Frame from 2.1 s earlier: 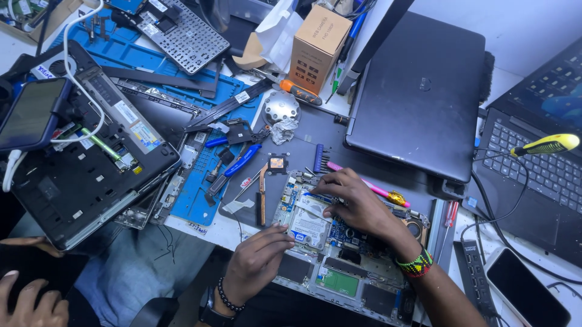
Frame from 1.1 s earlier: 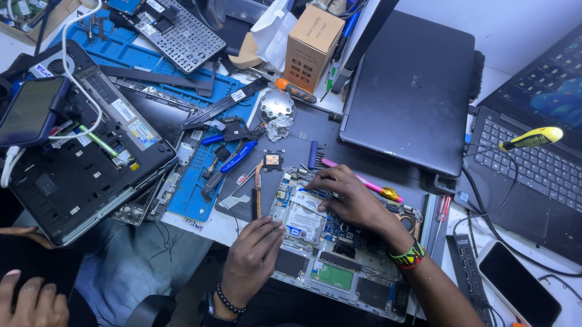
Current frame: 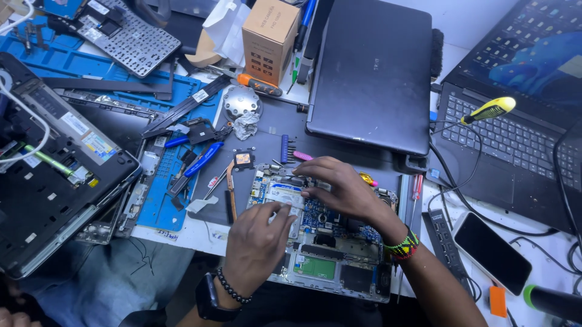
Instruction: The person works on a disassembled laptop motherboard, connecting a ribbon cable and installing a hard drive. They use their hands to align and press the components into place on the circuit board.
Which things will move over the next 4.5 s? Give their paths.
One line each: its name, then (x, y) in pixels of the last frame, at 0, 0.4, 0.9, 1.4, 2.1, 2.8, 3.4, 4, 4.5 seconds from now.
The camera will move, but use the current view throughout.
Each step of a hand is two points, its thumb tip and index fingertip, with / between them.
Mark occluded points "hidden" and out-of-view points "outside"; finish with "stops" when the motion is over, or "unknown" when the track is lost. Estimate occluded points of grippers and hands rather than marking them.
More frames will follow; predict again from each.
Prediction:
white flat ribbon cable: (286, 197) (305, 201) (301, 202) (296, 198) (307, 203) (304, 203) (302, 202) (298, 201) (295, 202)
left hand: (293, 219)/(288, 206) (288, 213)/(301, 205) (294, 206)/(300, 201) (293, 203)/(297, 191) (301, 209)/(307, 202) (299, 201)/(305, 196) (296, 200)/(300, 195) (293, 198)/(297, 192) (291, 200)/(295, 194)
right hand: (302, 195)/(294, 173) (321, 214)/(317, 196) (316, 208)/(306, 201) (305, 198)/(299, 188) (309, 205)/(309, 193) (323, 210)/(315, 209) (323, 209)/(313, 208) (313, 218)/(311, 209) (320, 221)/(316, 208)

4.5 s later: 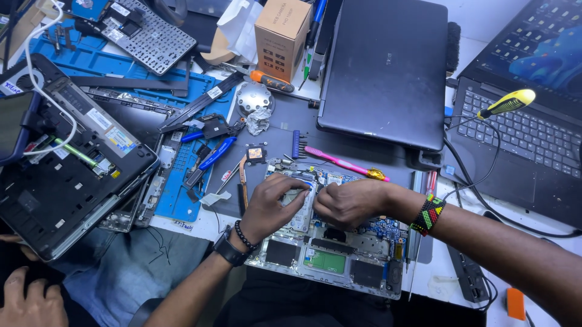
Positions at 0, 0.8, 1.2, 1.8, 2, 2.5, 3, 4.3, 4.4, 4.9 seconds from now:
left hand: (306, 191)/(309, 185) (308, 192)/(312, 187) (308, 191)/(311, 185) (307, 190)/(309, 184) (306, 191)/(309, 184) (303, 185)/(305, 180) (306, 190)/(311, 184) (305, 192)/(315, 192) stops
right hand: (334, 213)/(330, 201) (326, 195)/(321, 195) (325, 195)/(321, 197) (321, 201)/(320, 200) (318, 200)/(316, 199) (319, 196)/(316, 196) (326, 197)/(322, 199) (344, 202)/(334, 198) (335, 205)/(328, 201) (328, 199)/(321, 196)

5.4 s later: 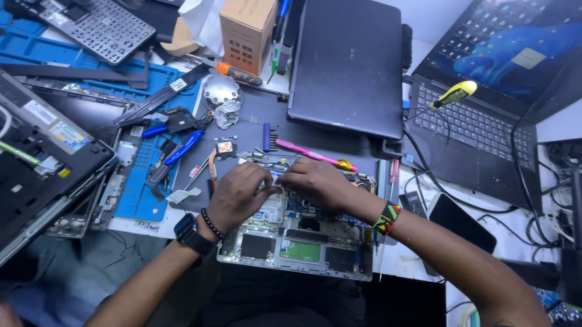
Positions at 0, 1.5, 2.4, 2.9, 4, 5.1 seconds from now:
left hand: (276, 187)/(271, 183) (273, 192)/(271, 186) (276, 204)/(265, 206) (252, 206)/(256, 210) (249, 201)/(254, 210) (249, 201)/(252, 206)
right hand: (289, 189)/(283, 183) (282, 192)/(277, 184) (283, 192)/(276, 186) (285, 195)/(276, 189) (297, 199)/(287, 196) (296, 200)/(281, 197)

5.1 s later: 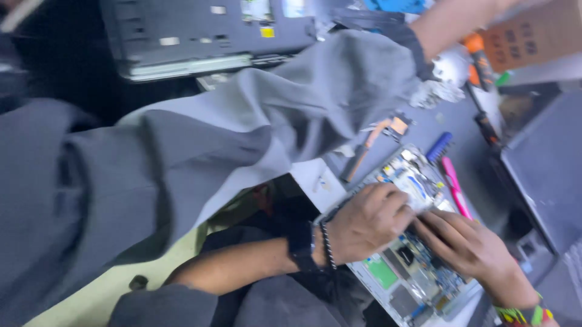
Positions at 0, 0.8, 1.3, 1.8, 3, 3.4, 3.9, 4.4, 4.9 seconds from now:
white flat ribbon cable: hidden (417, 210) (424, 213) (419, 210) hidden hidden (420, 204) (416, 205) (432, 211)
left hand: (402, 213)/(400, 218) (415, 212)/(423, 210) (416, 213)/(421, 211) (413, 213)/(420, 212) (421, 226)/(421, 225) (411, 247)/(415, 242) (416, 246)/(426, 230) (422, 229)/(428, 215) (433, 216)/(430, 208)
right hand: (436, 243)/(417, 224) (433, 217)/(423, 214) (435, 227)/(433, 225) (432, 216)/(430, 217) (447, 224)/(423, 218) (431, 217)/(420, 215) (432, 219)/(433, 211) (430, 217)/(431, 210) (436, 219)/(436, 217)

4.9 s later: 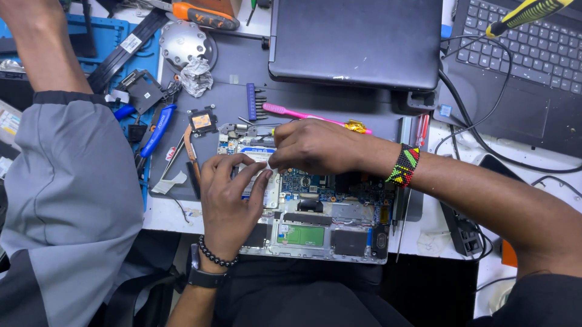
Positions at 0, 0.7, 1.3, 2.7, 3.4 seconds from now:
left hand: (268, 171)/(263, 166) (269, 173)/(268, 169) (269, 176)/(273, 173) (273, 177)/(276, 175) (273, 171)/(278, 164)
right hand: (279, 168)/(276, 168) (280, 170)/(276, 174) (284, 169)/(277, 175) (284, 171)/(282, 173) (306, 179)/(286, 163)

